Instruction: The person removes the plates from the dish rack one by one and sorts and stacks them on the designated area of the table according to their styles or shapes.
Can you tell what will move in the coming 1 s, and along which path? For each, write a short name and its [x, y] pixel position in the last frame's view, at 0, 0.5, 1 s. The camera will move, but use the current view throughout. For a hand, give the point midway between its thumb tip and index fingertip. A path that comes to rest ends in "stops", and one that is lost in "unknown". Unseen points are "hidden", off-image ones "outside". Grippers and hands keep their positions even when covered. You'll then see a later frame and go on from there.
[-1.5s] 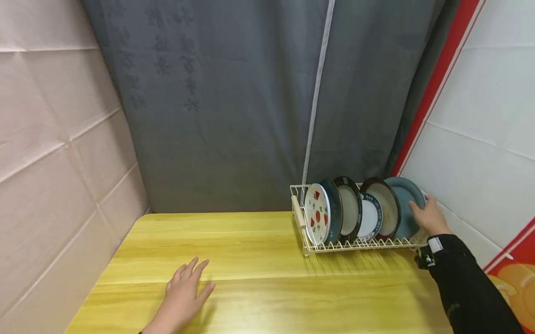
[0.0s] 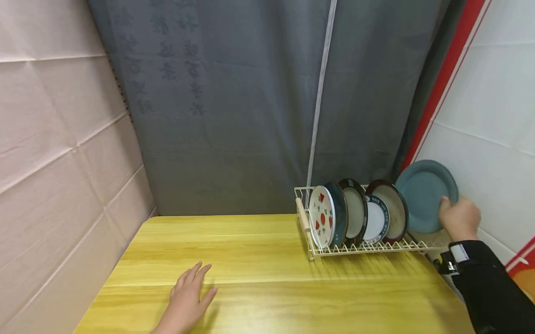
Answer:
plain gray-blue plate: [426, 196] [453, 171] [443, 149]
left hand: [214, 279] [217, 282] [237, 277]
right hand: [459, 203] [492, 181] [481, 156]

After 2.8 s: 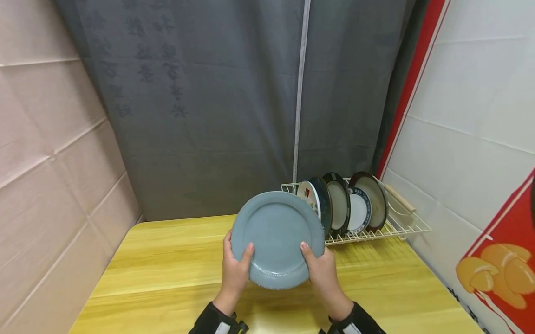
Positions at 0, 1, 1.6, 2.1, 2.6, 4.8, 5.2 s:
plain gray-blue plate: [278, 239] [270, 257] [257, 267] [214, 271] [171, 278] hidden [154, 277]
left hand: [245, 238] [239, 255] [224, 267] [181, 275] [132, 289] unknown
right hand: [306, 243] [307, 230] [324, 204] [348, 185] [367, 181] [430, 204] [400, 217]

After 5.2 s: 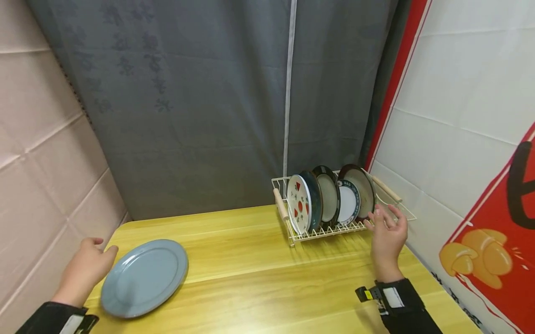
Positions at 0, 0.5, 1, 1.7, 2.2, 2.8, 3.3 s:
dark blue plate with white blossoms: [314, 199] [314, 199] [314, 199] [314, 199] [306, 197] [310, 185] [313, 175]
left hand: [102, 246] [135, 226] [169, 231] [184, 257] [208, 274] [221, 277] [237, 272]
right hand: [389, 209] [356, 215] [336, 206] [325, 191] [327, 189] [343, 172] [355, 162]

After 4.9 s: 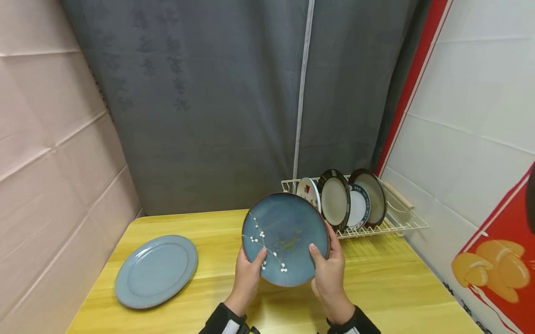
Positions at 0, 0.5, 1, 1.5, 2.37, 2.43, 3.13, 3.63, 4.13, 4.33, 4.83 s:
dark blue plate with white blossoms: [285, 239] [278, 243] [246, 237] [224, 249] [182, 266] [179, 267] [166, 269] [158, 270] stops
left hand: [261, 243] [253, 248] [223, 249] [199, 262] [155, 284] [152, 285] [136, 289] [133, 308] [109, 304] [99, 293] [98, 265]
right hand: [321, 234] [312, 242] [305, 245] [316, 228] [398, 188] [405, 186] [473, 188] [508, 205] [509, 224] [492, 230] [429, 241]

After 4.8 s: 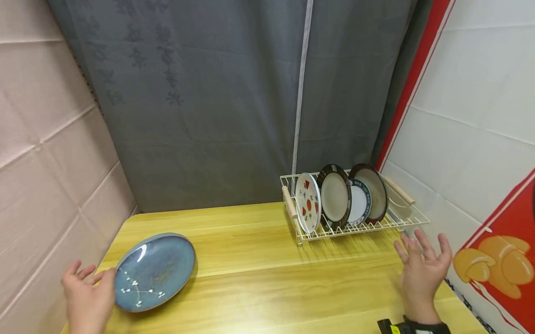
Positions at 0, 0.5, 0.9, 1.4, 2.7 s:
left hand: [90, 268] [125, 261] [155, 263] [181, 276] unknown
right hand: [433, 239] [382, 235] [354, 221] [329, 202] unknown

